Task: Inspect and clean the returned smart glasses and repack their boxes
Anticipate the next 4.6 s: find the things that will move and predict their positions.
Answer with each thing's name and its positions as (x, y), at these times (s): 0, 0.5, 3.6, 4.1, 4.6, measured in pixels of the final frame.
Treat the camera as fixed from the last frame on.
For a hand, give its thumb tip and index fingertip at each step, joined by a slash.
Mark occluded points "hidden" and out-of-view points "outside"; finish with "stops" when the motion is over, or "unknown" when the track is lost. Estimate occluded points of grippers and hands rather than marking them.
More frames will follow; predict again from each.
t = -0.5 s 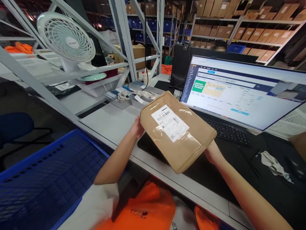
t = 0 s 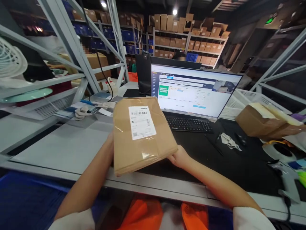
taped brown cardboard box: (142, 134) (150, 124) hidden hidden hidden
right hand: (163, 159)/(166, 157) (169, 139)/(170, 145) (201, 146)/(199, 148) stops

